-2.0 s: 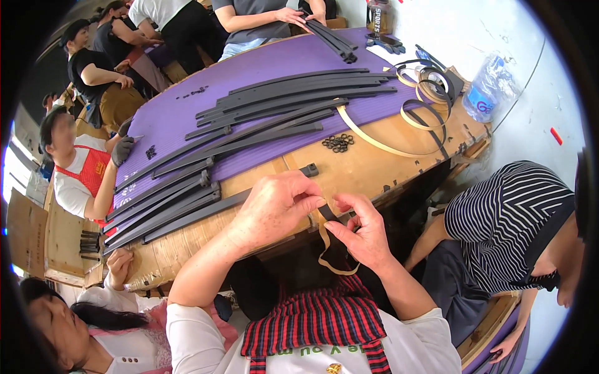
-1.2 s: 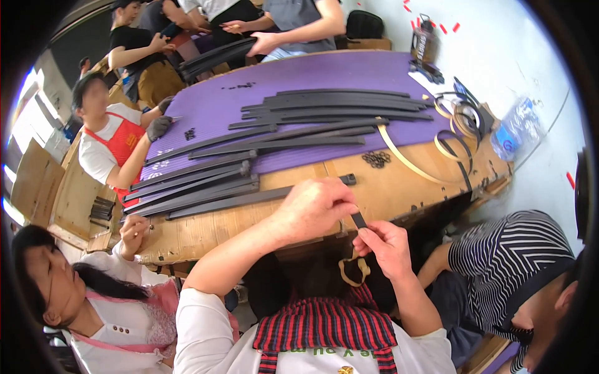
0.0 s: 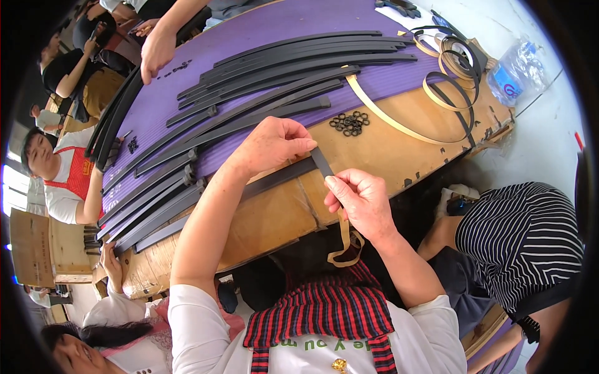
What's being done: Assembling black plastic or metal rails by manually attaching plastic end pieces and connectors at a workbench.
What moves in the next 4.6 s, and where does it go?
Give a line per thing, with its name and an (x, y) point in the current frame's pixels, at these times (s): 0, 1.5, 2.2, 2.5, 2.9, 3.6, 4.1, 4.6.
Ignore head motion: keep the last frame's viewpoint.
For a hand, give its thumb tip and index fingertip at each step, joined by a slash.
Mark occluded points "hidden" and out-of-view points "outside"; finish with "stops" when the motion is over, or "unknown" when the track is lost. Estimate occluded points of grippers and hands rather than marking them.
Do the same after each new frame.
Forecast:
long black rail with end caps: (245, 193) (253, 192) (199, 218) (220, 207) (217, 202) (221, 200) (211, 216) (201, 242)
black adhesive strip with tan backing: (344, 229) (344, 228) (339, 231) (348, 228) (347, 227) (347, 231) (345, 242) (353, 263)
left hand: (314, 143)/(308, 149) (315, 150)/(310, 154) (317, 146)/(312, 143) (327, 150)/(323, 146) (324, 163)/(316, 150) (321, 163)/(314, 149) (319, 182)/(310, 151) (325, 225)/(314, 196)
right hand: (330, 179)/(328, 188) (331, 181)/(331, 191) (329, 178)/(330, 189) (337, 175)/(339, 186) (329, 172)/(330, 182) (327, 173)/(328, 184) (330, 182)/(325, 187) (358, 224)/(364, 184)

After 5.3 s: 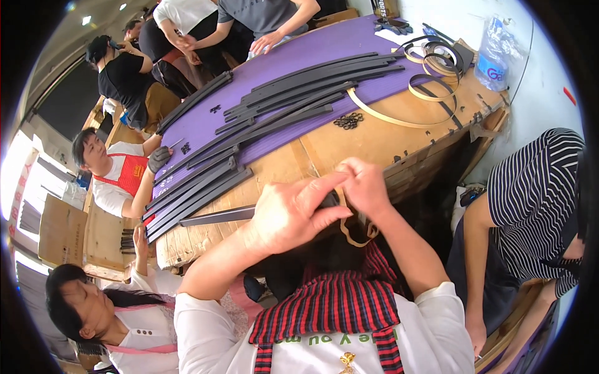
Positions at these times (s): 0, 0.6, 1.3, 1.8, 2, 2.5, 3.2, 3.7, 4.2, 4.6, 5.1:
long black rail with end caps: (245, 213) (246, 215) (239, 219) (227, 221) (205, 229) (245, 223) (252, 226) (253, 229) (252, 229) (255, 233) (250, 223)
black adhesive strip with tan backing: (348, 229) (363, 233) (316, 241) (306, 248) (315, 251) (327, 246) (332, 251) (331, 254) (331, 258) (336, 259) (337, 254)
left hand: (346, 216)/(342, 176) (337, 209)/(340, 154) (329, 217)/(326, 191) (334, 217)/(323, 195) (358, 213)/(324, 237) (354, 208)/(338, 210) (357, 211)/(345, 209) (357, 212)/(348, 214) (358, 212)/(344, 217) (359, 217)/(349, 226) (348, 212)/(340, 203)
right hand: (337, 167)/(339, 166) (338, 210)/(337, 180) (341, 212)/(349, 179) (343, 214)/(352, 179) (345, 225)/(351, 199) (355, 208)/(359, 193) (355, 217)/(362, 195) (357, 224)/(364, 205) (358, 225)/(367, 210) (363, 234)/(371, 218) (368, 215)/(375, 194)

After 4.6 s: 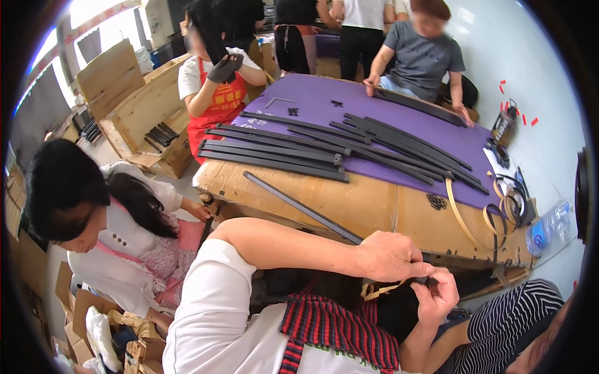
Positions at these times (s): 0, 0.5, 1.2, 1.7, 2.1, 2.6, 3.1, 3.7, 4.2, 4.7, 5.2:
long black rail with end caps: (335, 228) (332, 217) (330, 183) (334, 187) (338, 187) (338, 185) (337, 183) (333, 178) stops
black adhesive strip with tan backing: (384, 290) (384, 287) (401, 266) (362, 275) hidden hidden hidden (405, 262) stops
left hand: (430, 270)/(409, 272) (425, 263)/(419, 253) (365, 202)/(381, 191) (367, 202)/(376, 189) (371, 202)/(377, 191) (370, 200)/(375, 190) (370, 199)/(375, 188) (369, 198)/(375, 187) (366, 197)/(373, 186) stops
right hand: (412, 284)/(427, 276) (426, 274)/(437, 262) (446, 215)/(445, 215) (429, 211)/(431, 211) (431, 210)/(434, 209) (434, 215)/(437, 210) (429, 213)/(434, 209) stops

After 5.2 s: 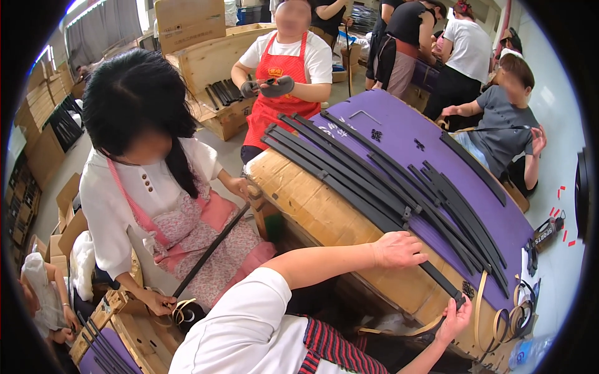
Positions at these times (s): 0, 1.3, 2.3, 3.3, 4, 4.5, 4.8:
black adhesive strip with tan backing: (412, 332) (411, 337) (411, 333) (412, 333) (412, 334) (426, 328) (424, 338)
right hand: (453, 300)/(461, 294) (453, 302)/(461, 297) (453, 299)/(460, 295) (453, 299)/(460, 295) (453, 299)/(461, 294) (467, 315)/(473, 310) (475, 317)/(483, 312)

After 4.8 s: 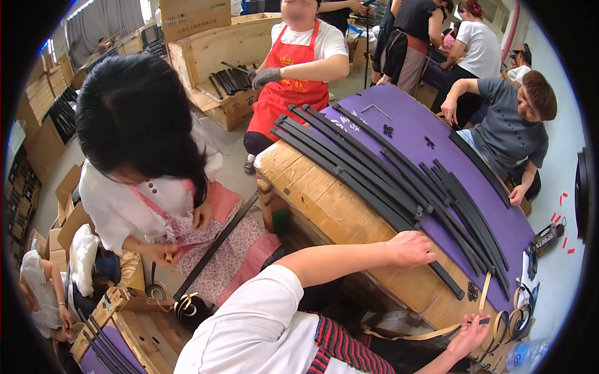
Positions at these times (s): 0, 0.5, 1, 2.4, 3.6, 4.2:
long black rail with end caps: (401, 224) (401, 226) (402, 228) (392, 239) (405, 244) (400, 240)
black adhesive strip with tan backing: (427, 336) (421, 336) (421, 335) (437, 323) (434, 321) (434, 317)
left hand: (422, 260)/(429, 255) (419, 262)/(429, 256) (416, 263)/(428, 260) (402, 255)/(422, 252) (447, 292)/(443, 277) (440, 289)/(441, 274)
right hand: (477, 317)/(484, 312) (467, 306)/(477, 299) (451, 309)/(461, 301) (453, 296)/(464, 288) (458, 300)/(471, 292) (455, 295)/(468, 287)

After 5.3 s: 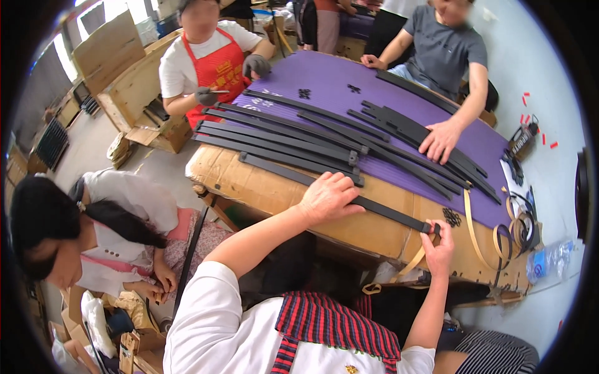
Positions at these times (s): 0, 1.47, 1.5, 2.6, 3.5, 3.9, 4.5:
long black rail with end caps: (356, 200) (338, 200) (339, 201) (333, 201) (336, 206) stops
long black rail with end caps: (290, 124) (290, 124) (290, 124) (289, 119) (293, 112) (293, 113) (305, 93)
left hand: (358, 209)/(356, 193) (349, 150)/(350, 143) (349, 150)/(350, 143) (360, 146)/(362, 132) (371, 130)/(366, 122) (371, 131)/(365, 122) (381, 127)/(374, 115)

